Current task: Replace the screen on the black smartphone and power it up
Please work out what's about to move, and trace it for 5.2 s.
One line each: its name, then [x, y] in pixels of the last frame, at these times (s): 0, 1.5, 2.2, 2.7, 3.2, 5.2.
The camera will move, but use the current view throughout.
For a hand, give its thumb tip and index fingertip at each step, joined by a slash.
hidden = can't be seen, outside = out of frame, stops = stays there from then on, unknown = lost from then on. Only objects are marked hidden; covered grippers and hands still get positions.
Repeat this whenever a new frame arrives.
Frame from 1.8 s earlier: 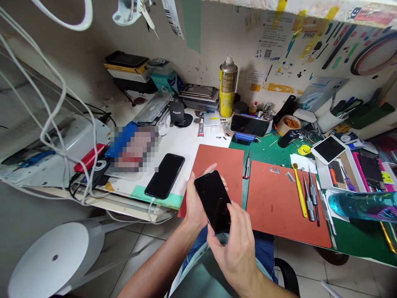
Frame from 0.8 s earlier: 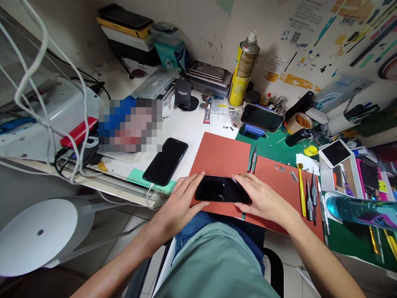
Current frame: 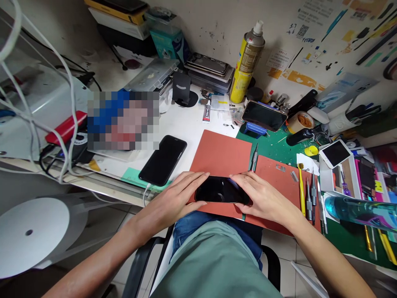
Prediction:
left hand: [204, 202]/[210, 175] [203, 191]/[214, 167] [204, 204]/[211, 170] [204, 203]/[210, 171] [203, 180]/[208, 179] unknown
right hand: [239, 201]/[226, 177] [265, 200]/[263, 200] [234, 199]/[213, 183] [243, 182]/[225, 174] [261, 202]/[254, 201] [313, 203]/[310, 206]

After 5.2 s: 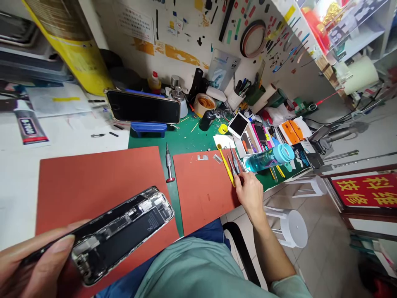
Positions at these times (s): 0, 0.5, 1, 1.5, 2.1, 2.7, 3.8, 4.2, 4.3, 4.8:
black smartphone under repair: hidden [125, 234] [116, 240] [115, 237] [121, 233] [121, 234] [109, 244] [105, 248] [103, 250] [108, 244]
dark gray precision screwdriver: [236, 165] [237, 161] [214, 193] [173, 198] [150, 197] [151, 194] [112, 215] [125, 205] [123, 206] hidden
right hand: [238, 175]/[238, 178] [240, 170]/[242, 172] [222, 186]/[226, 181] [175, 203]/[176, 186] [146, 204]/[141, 191] [143, 202]/[139, 189] [127, 211]/[119, 218] [122, 212]/[118, 213] [123, 213]/[115, 214] [117, 218]/[108, 216]

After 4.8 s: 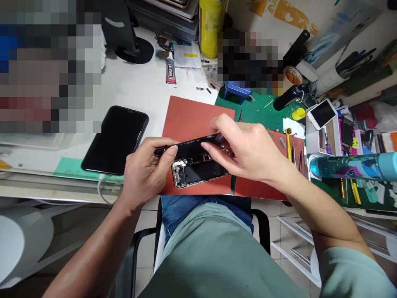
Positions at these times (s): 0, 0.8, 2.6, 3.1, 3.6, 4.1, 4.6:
dark gray precision screwdriver: hidden hidden [272, 170] [285, 169] [273, 166] [241, 157] [240, 157]
right hand: [215, 143]/[209, 139] [221, 141]/[210, 129] [281, 144]/[273, 145] [283, 178]/[284, 176] [267, 169]/[281, 160] [235, 162]/[241, 151] [234, 161]/[238, 150]

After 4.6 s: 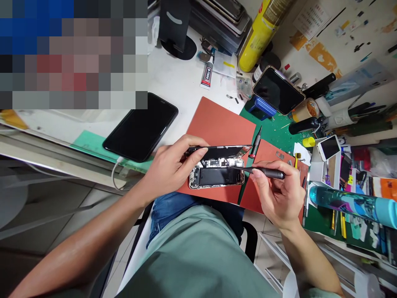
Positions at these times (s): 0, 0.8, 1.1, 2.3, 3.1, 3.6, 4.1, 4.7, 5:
dark gray precision screwdriver: [264, 172] [250, 170] [247, 169] [293, 188] [283, 185] [278, 184] [293, 194] [267, 182] [258, 179]
right hand: [254, 174]/[265, 165] [244, 173]/[243, 167] [243, 174]/[242, 168] [295, 199]/[304, 201] [275, 166]/[270, 167] [291, 172]/[283, 173] [293, 200]/[295, 199] [258, 187]/[276, 177] [250, 184]/[263, 177]

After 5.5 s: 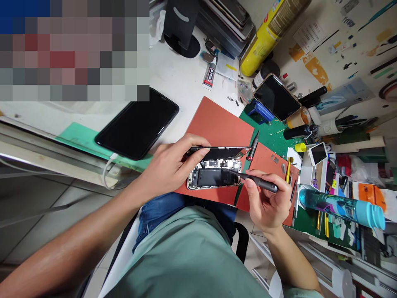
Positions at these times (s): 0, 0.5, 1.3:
dark gray precision screwdriver: [256, 180] [256, 179] [246, 173]
right hand: [247, 184]/[262, 179] [246, 181]/[258, 171] [238, 177]/[237, 167]

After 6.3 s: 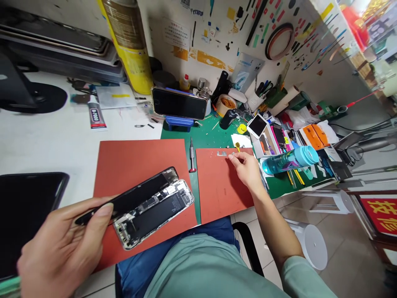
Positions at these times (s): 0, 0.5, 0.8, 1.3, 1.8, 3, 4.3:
black smartphone under repair: hidden [148, 210] [142, 212] [137, 217] [136, 217] [151, 209] [138, 217]
small metal bracket: [226, 155] [174, 190] [165, 193] [162, 193] [162, 193] [226, 167] [164, 199]
right hand: [230, 155]/[231, 162] [177, 193]/[173, 196] [167, 196]/[162, 193] [164, 199]/[161, 193] [163, 199]/[162, 195] [227, 162]/[228, 166] [169, 201]/[160, 203]

